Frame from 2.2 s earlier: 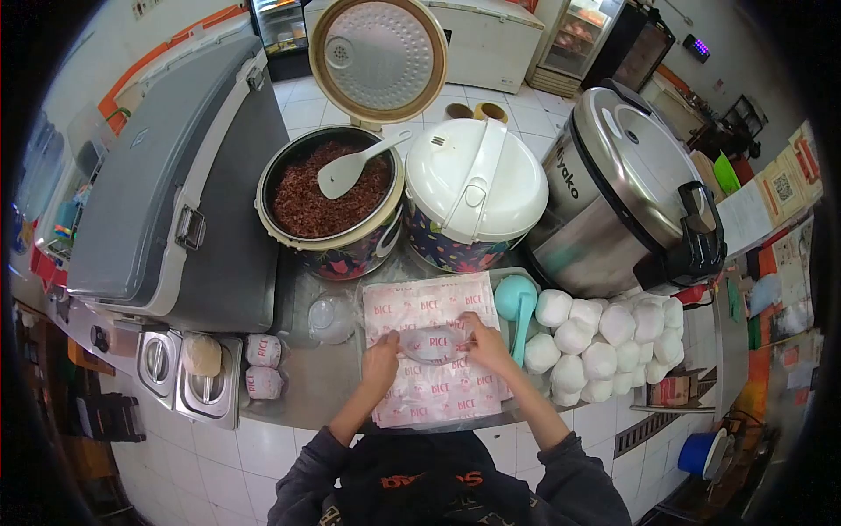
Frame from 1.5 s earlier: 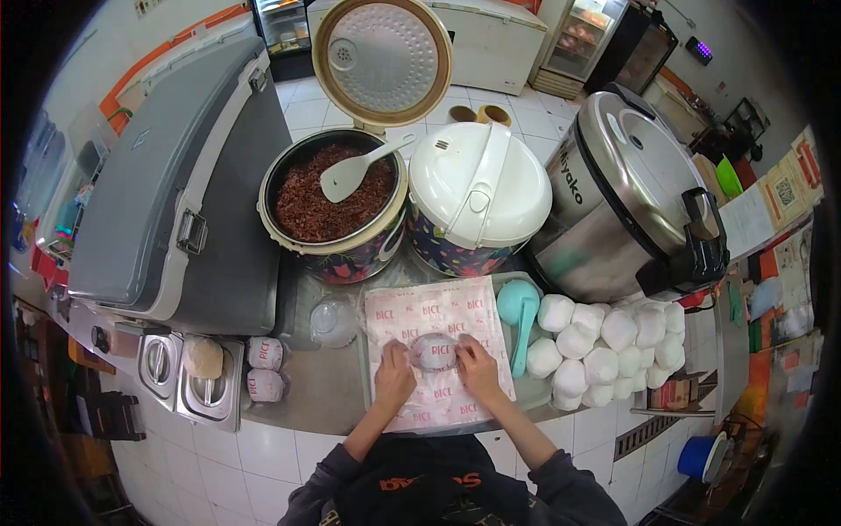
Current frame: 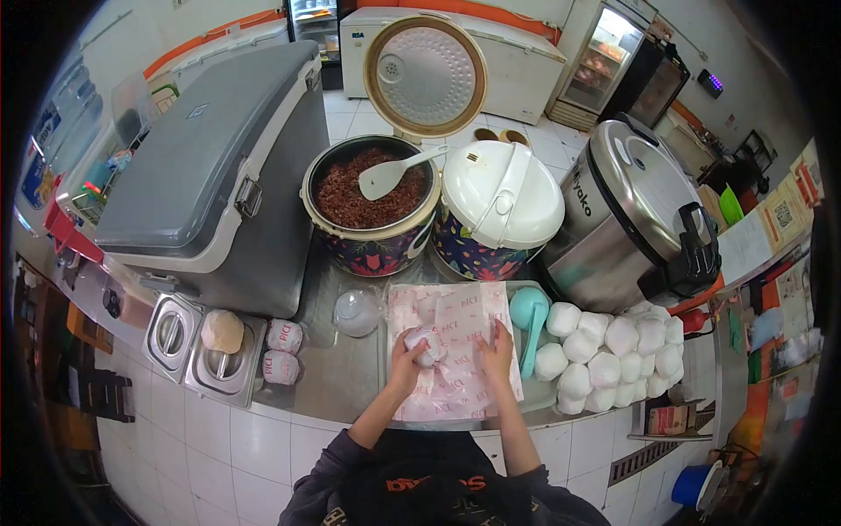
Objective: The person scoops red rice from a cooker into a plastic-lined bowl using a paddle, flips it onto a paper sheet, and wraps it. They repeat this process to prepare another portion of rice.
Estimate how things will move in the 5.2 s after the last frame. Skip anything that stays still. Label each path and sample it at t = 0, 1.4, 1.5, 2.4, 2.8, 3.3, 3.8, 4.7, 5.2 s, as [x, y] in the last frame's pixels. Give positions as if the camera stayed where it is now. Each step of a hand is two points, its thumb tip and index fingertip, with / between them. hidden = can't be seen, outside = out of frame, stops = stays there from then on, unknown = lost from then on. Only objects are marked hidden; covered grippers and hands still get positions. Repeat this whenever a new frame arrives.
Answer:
white plastic rice paddle: [392, 172] [392, 172] [392, 172] [392, 172] [392, 172] [392, 172] [392, 172] [388, 175] [365, 137]
small plastic-lined bowl: [356, 313] [356, 313] [356, 313] [356, 313] [356, 313] [356, 313] [356, 313] [361, 310] [329, 298]
rice portion wrapped in printed paper: [423, 346] [319, 399] [292, 409] [279, 398] stops
paper wrapper with red RICE print: [459, 331] [447, 347] stops
left hand: [422, 340]/[416, 326] [312, 400]/[296, 392] [285, 406]/[272, 405] [343, 488]/[345, 477] [344, 492]/[351, 487] [350, 497]/[358, 494] [371, 497]/[372, 486] [381, 332]/[359, 300] [312, 291]/[317, 283]
right hand: [477, 338]/[496, 319] [406, 388]/[402, 360] [407, 391]/[404, 362] [498, 478]/[496, 477] [492, 468]/[490, 467] [493, 469]/[491, 468] [505, 468]/[503, 468] [404, 155]/[403, 154] [384, 130]/[378, 126]

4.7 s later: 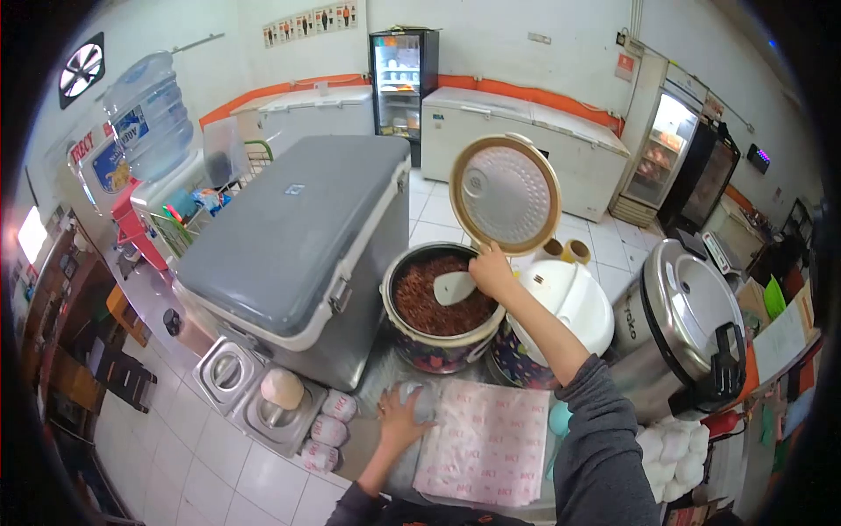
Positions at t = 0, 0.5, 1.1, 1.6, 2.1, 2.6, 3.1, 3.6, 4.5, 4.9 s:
white plastic rice paddle: [461, 284] [445, 246] [437, 293] [439, 295] [457, 275] [454, 233] [467, 230] [448, 258] [457, 295] [475, 276]
small plastic-lined bowl: [415, 398] [388, 382] [393, 364] [393, 366] [400, 347] [437, 284] [424, 297] [387, 367] [389, 363] [406, 333]
round molded portion of red rice: hidden hidden hidden hidden hidden [434, 263] [419, 285] [380, 359] [382, 354] [400, 321]
left hand: [431, 422]/[417, 392] [377, 377]/[381, 368] [355, 357]/[384, 343] [356, 360]/[383, 345] [372, 346]/[382, 334] [403, 269]/[432, 258] [384, 283]/[411, 272] [346, 356]/[374, 343] [350, 352]/[377, 337] [369, 318]/[395, 310]
right hand: [478, 271]/[478, 269] [464, 245]/[459, 240] [434, 293]/[431, 293] [434, 293]/[433, 295] [460, 271]/[457, 270] [452, 238]/[459, 238] [485, 230]/[485, 226] [456, 250]/[458, 251] [452, 299]/[450, 300] [470, 268]/[468, 268]

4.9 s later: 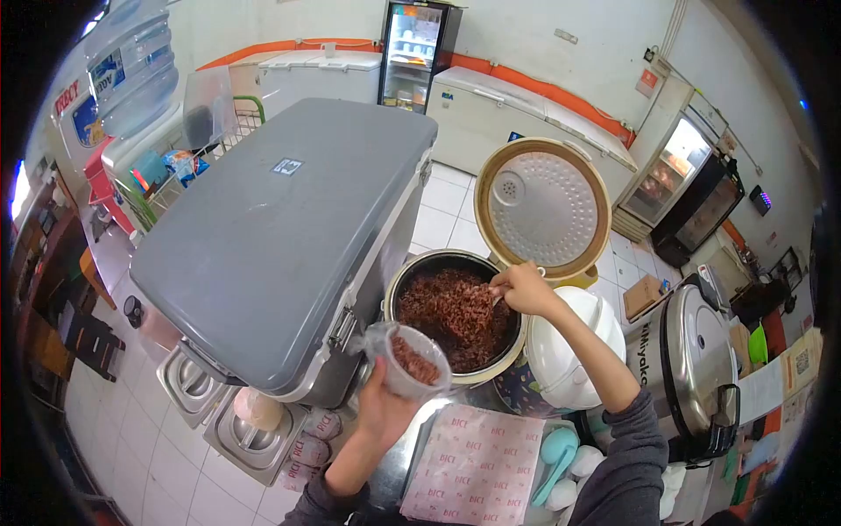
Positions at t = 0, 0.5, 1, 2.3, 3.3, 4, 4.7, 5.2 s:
white plastic rice paddle: [497, 300] [479, 289] [474, 287] [474, 287] [475, 310] stops
small plastic-lined bowl: [411, 362] [460, 301] [463, 305] [429, 328] [460, 434] [401, 427] stops
round molded portion of red rice: [414, 359] [459, 295] [463, 298] [427, 321] [485, 474] stops
left hand: [377, 356]/[406, 341] [434, 277]/[463, 273] [428, 282]/[459, 276] [384, 316]/[417, 302] [460, 446]/[448, 417] [443, 503]/[447, 497] [433, 486]/[430, 487] [478, 517]/[483, 493]
right hand: [496, 293]/[492, 291] [511, 327]/[507, 302] [505, 326]/[502, 305] [508, 286]/[511, 306] [500, 525]/[502, 508] [501, 515]/[510, 508] [507, 492]/[508, 488] [499, 476]/[499, 471]

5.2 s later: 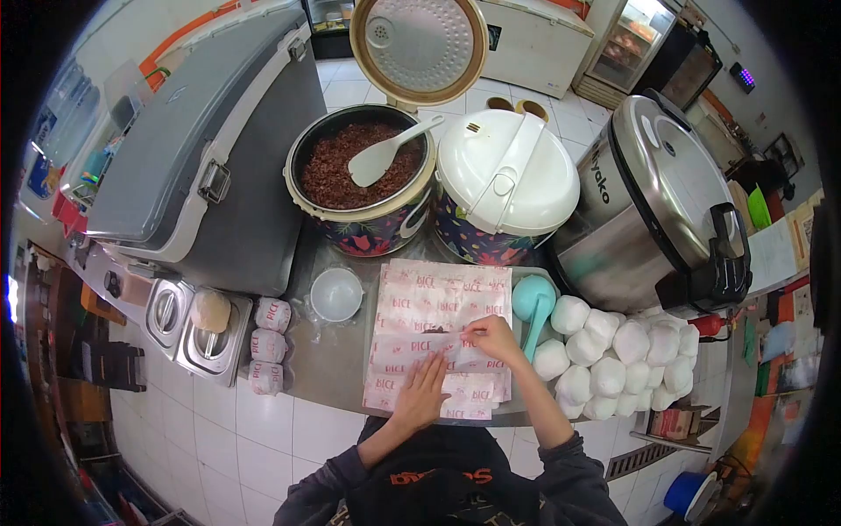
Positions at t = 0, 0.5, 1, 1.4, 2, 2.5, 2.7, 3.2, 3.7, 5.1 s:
right hand: [462, 340]/[463, 334] [472, 299]/[465, 282] [447, 304]/[450, 283] [447, 305]/[453, 289] [451, 363]/[451, 357] [454, 372]/[451, 363] [483, 343]/[478, 331] [510, 342]/[499, 336] [456, 382]/[454, 370] [466, 364]/[465, 350]

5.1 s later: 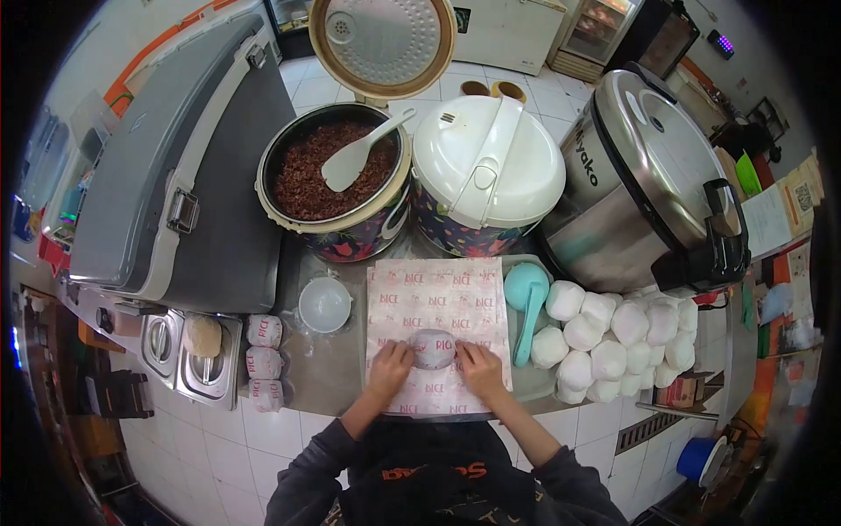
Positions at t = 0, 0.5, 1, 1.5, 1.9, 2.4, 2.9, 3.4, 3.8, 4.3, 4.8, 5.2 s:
white plastic rice paddle: [356, 155] [356, 155] [356, 155] [356, 155] [356, 155] [356, 155] [356, 155] [349, 103] [359, 125] [327, 159] [342, 169] [350, 164]
small plastic-lined bowl: [325, 304] [325, 304] [325, 304] [320, 297] [385, 304] [388, 302] [292, 318] [297, 287] [302, 271] [299, 269] [294, 268] [292, 274]
paper wrapper with red RICE print: [432, 348] [417, 342] [378, 359] [318, 361] [303, 319] [298, 271] stops
left hand: [408, 361]/[409, 352] [410, 377]/[413, 357] [373, 368]/[370, 353] [307, 358]/[293, 357] [315, 322]/[296, 303] [319, 272]/[281, 253] [265, 327]/[300, 303] [266, 301]/[289, 275] [261, 284]/[293, 261] [259, 283]/[289, 258] [257, 281]/[286, 256] [255, 290]/[285, 267]
right hand: [463, 361]/[461, 347] [416, 354]/[430, 322] [378, 376]/[374, 336] [329, 329]/[321, 317] [395, 329]/[394, 320] [397, 334]/[394, 326] [324, 340]/[294, 330] [369, 87]/[366, 85] [355, 119]/[357, 116] [341, 158]/[342, 154] [338, 178]/[333, 178] [346, 170]/[341, 172]

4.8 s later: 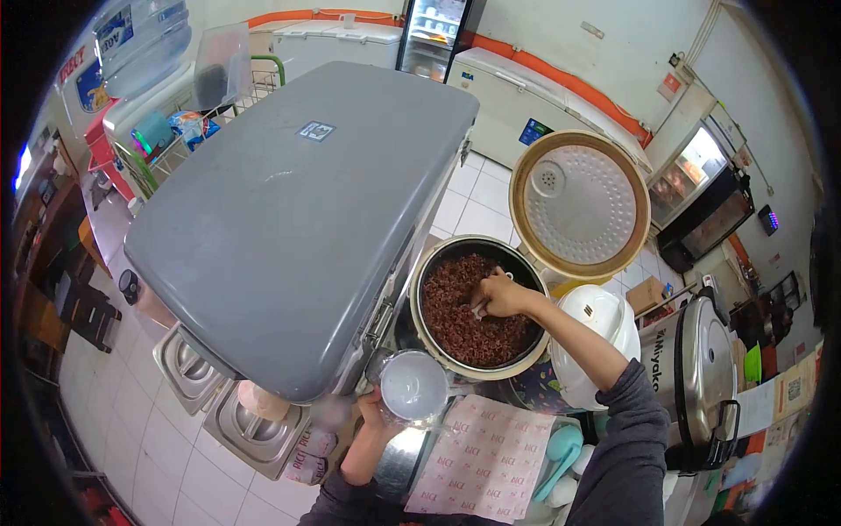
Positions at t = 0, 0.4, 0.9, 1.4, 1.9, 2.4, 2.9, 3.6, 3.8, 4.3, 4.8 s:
white plastic rice paddle: [481, 306] [487, 304] [516, 270] [557, 253] [528, 256] [472, 297] [479, 307] [526, 285] [519, 301] [548, 258] [496, 310]
small plastic-lined bowl: [413, 385] [416, 395] [469, 336] [502, 305] [468, 348] [414, 387] [410, 390] [500, 308] [498, 312] [479, 311] [482, 319]
left hand: [376, 386]/[404, 367] [378, 399]/[406, 382] [448, 328]/[446, 304] [466, 281]/[499, 272] [421, 338]/[458, 318] [370, 386]/[404, 369] [364, 387]/[399, 371] [470, 284]/[496, 275] [464, 282]/[493, 275] [433, 295]/[466, 282] [443, 293]/[473, 281]
right hand: [479, 317]/[471, 311] [487, 311]/[478, 308] [549, 266]/[540, 256] [595, 255]/[594, 253] [556, 253]/[548, 248] [482, 297]/[479, 292] [485, 313]/[477, 305] [556, 331]/[551, 307] [547, 356]/[547, 325] [565, 293]/[565, 280] [523, 304]/[533, 328]

